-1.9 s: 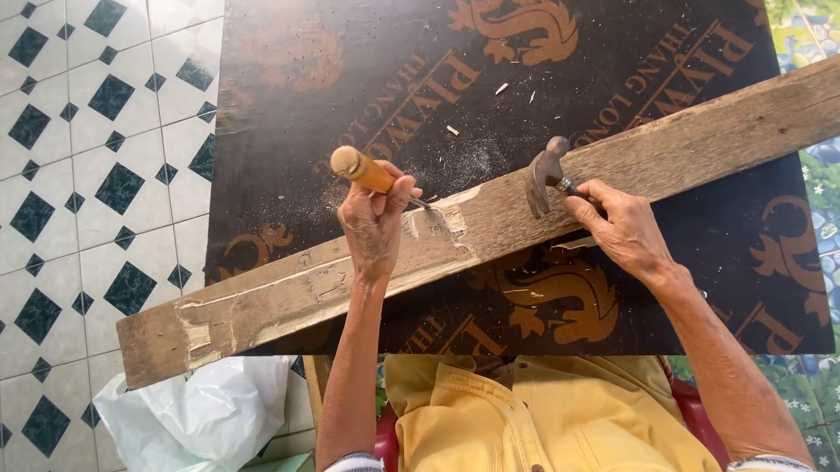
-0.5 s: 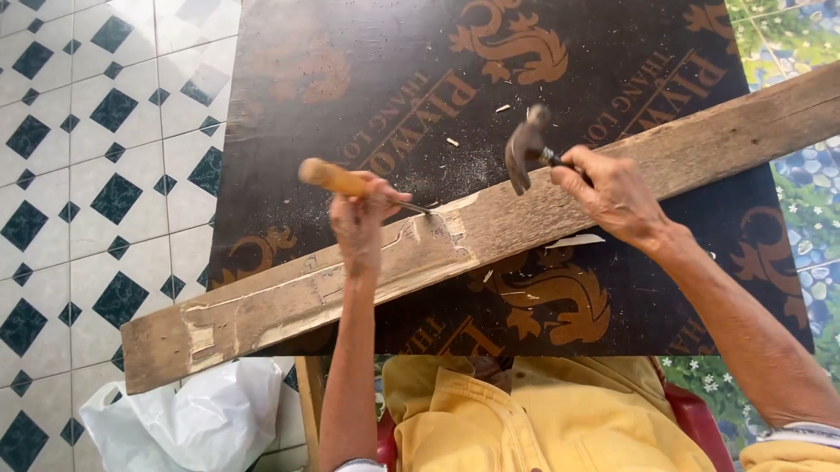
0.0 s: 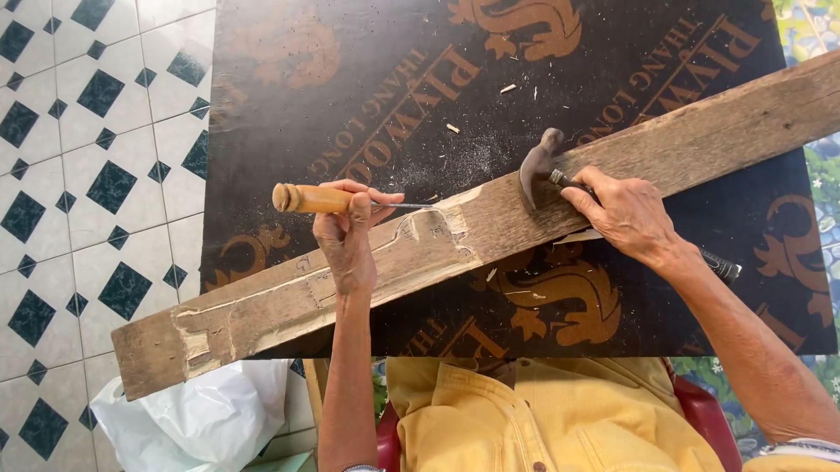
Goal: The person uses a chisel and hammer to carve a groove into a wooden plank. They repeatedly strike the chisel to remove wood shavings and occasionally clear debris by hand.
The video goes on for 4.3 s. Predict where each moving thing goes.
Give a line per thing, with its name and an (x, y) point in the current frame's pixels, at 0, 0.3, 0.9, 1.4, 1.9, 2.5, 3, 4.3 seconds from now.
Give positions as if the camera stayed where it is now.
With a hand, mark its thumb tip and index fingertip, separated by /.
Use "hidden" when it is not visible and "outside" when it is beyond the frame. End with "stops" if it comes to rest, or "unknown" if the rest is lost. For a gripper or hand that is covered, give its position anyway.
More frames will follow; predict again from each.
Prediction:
wood-handled chisel: (346, 202) (367, 195) (417, 167) (416, 180) (338, 201) (328, 214) (350, 205) (389, 275)
claw hammer with black grip: (606, 207) (606, 206) (714, 104) (536, 143) (610, 185) (603, 187) stops
left hand: (359, 192)/(363, 189) (391, 188)/(393, 188) (444, 175)/(426, 166) (448, 175)/(427, 157) (337, 191)/(351, 190) (353, 208)/(356, 194) (376, 205)/(369, 191) (424, 280)/(388, 236)
right hand: (571, 191)/(579, 196) (569, 189)/(580, 195) (655, 76)/(643, 65) (507, 131)/(510, 129) (565, 163)/(573, 168) (560, 172)/(570, 161) (559, 172)/(569, 159) (580, 237)/(571, 156)

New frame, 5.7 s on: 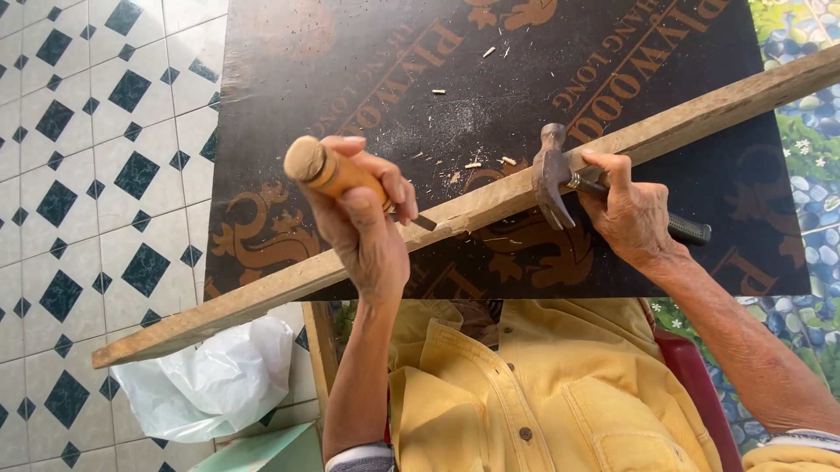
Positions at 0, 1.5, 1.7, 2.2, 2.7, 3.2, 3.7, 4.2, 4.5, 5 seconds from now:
wood-handled chisel: (365, 190) (400, 175) (404, 171) (406, 171) (404, 191) (412, 186) (410, 174) (410, 190) (402, 181) (413, 177)
claw hammer with black grip: (614, 201) (609, 202) (609, 202) (611, 202) (608, 201) (609, 203) (614, 206) (607, 200) (604, 194) (567, 91)
left hand: (353, 195)/(358, 156) (392, 178)/(417, 137) (397, 174)/(422, 137) (402, 175)/(429, 138) (411, 200)/(423, 164) (416, 196)/(430, 164) (441, 174)/(438, 166) (443, 176)/(441, 175) (437, 172)/(435, 174) (451, 163)/(440, 167)
right hand: (581, 184)/(593, 155) (581, 187)/(591, 162) (581, 187)/(590, 161) (580, 187)/(589, 160) (581, 187)/(590, 160) (581, 189)/(589, 162) (576, 198)/(590, 163) (570, 192)/(578, 154) (558, 178)/(564, 152) (524, 102)/(509, 72)

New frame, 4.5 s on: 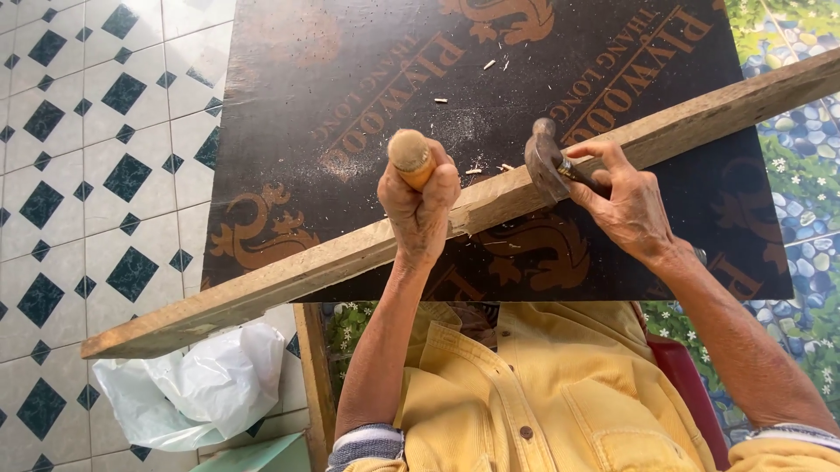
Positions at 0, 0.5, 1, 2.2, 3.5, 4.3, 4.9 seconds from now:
wood-handled chisel: (417, 174) (427, 172) (420, 170) (433, 149) (423, 142) (413, 134) (393, 129)
claw hammer with black grip: (604, 197) (583, 87) (559, 61) (578, 93) (664, 190) (631, 239) (631, 240)
left hand: (452, 166)/(449, 170) (464, 159)/(453, 163) (451, 153)/(442, 171) (462, 144)/(447, 168) (453, 132)/(449, 141) (444, 113)/(448, 127) (391, 93)/(409, 115)
right hand: (560, 181)/(566, 157) (547, 94)/(532, 68) (499, 77)/(488, 57) (492, 109)/(483, 93) (619, 186)/(613, 165) (553, 222)/(554, 211) (492, 201)/(500, 169)

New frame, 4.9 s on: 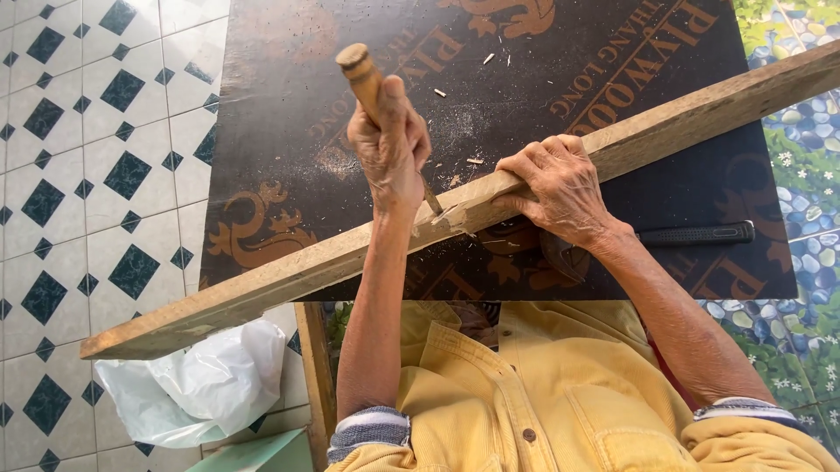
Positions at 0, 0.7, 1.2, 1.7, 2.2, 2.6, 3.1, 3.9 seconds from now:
wood-handled chisel: (390, 131) (346, 157) (363, 190) (369, 187) stops
long wooden plank: (480, 205) (479, 206) (471, 209) (458, 214) (451, 217) (453, 218) (460, 208) (462, 204)
left hand: (388, 95)/(406, 117) (286, 120)/(321, 125) (401, 172)/(381, 173) stops
right hand: (492, 203)/(500, 170) (492, 203)/(502, 172) (468, 214)/(468, 180) (435, 216)/(434, 213) (449, 196)/(448, 197) (447, 191)/(443, 186) (440, 195)/(440, 190) (444, 189)/(441, 189)

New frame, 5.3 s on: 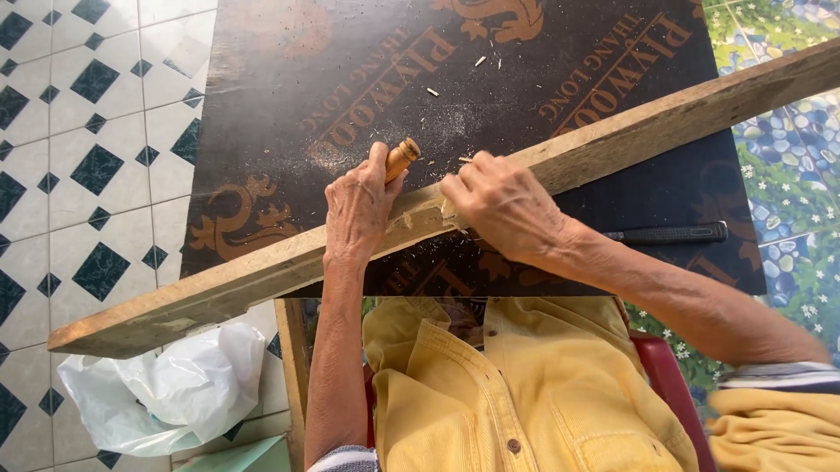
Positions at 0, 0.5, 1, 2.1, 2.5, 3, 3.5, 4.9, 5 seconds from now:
thin wood sliver: hidden hidden (467, 196) (493, 210) (488, 196) (489, 201) (486, 182) (481, 207) (481, 211)
right hand: (463, 192)/(463, 191) (473, 205)/(475, 205) (474, 205)/(477, 205) (508, 212)/(503, 216) (501, 197)/(503, 194) (471, 197)/(473, 178) (463, 176)/(469, 177) (484, 188)/(476, 185) (475, 190)/(471, 190)

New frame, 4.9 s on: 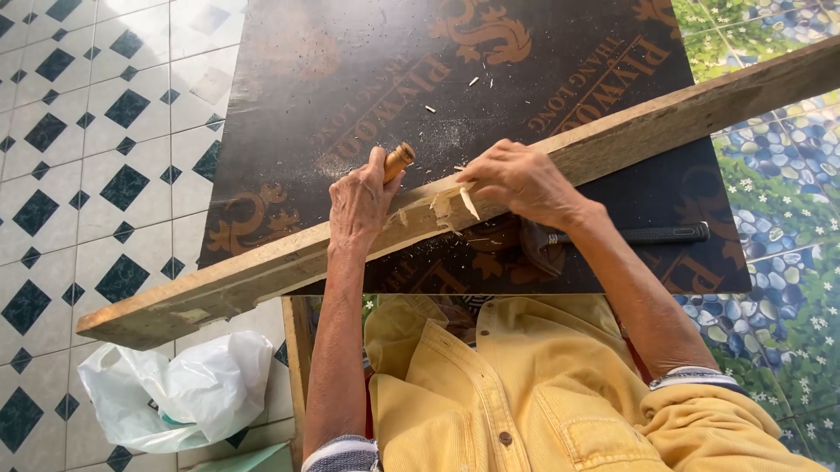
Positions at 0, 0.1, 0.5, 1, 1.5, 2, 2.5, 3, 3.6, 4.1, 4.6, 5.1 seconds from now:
wood-handled chisel: (375, 182) (377, 183) (374, 180) (356, 166) (357, 155) (354, 190) (355, 192) (354, 189) (348, 146) (470, 199) (359, 193) (337, 194)
long wooden plank: (467, 197) (468, 198) (470, 200) (468, 183) (465, 178) (461, 173) (461, 173) (461, 173) (461, 173) (461, 173) (461, 173) (448, 170)
thin wood sliver: (469, 202) (469, 206) (467, 178) (450, 152) (440, 141) (433, 132) (431, 131) (434, 142) stops
left hand: (400, 172)/(383, 173) (400, 171)/(384, 174) (401, 169)/(384, 171) (383, 148)/(374, 158) (391, 134)/(378, 131) (386, 183)/(375, 178) (387, 183)/(376, 180) (386, 182)/(376, 179) (365, 118)/(352, 116) (506, 201)/(499, 191) (394, 180)/(387, 170) (369, 178)/(356, 168)
right hand: (474, 188)/(466, 185) (466, 190)/(462, 190) (454, 179)/(459, 179) (441, 155)/(445, 153) (427, 151)/(432, 152) (428, 144)/(434, 149) (430, 141)/(435, 146) (468, 119)/(466, 116) (587, 238)/(590, 224) (578, 204)/(572, 202) (455, 138)/(455, 129) (455, 177)/(456, 143)

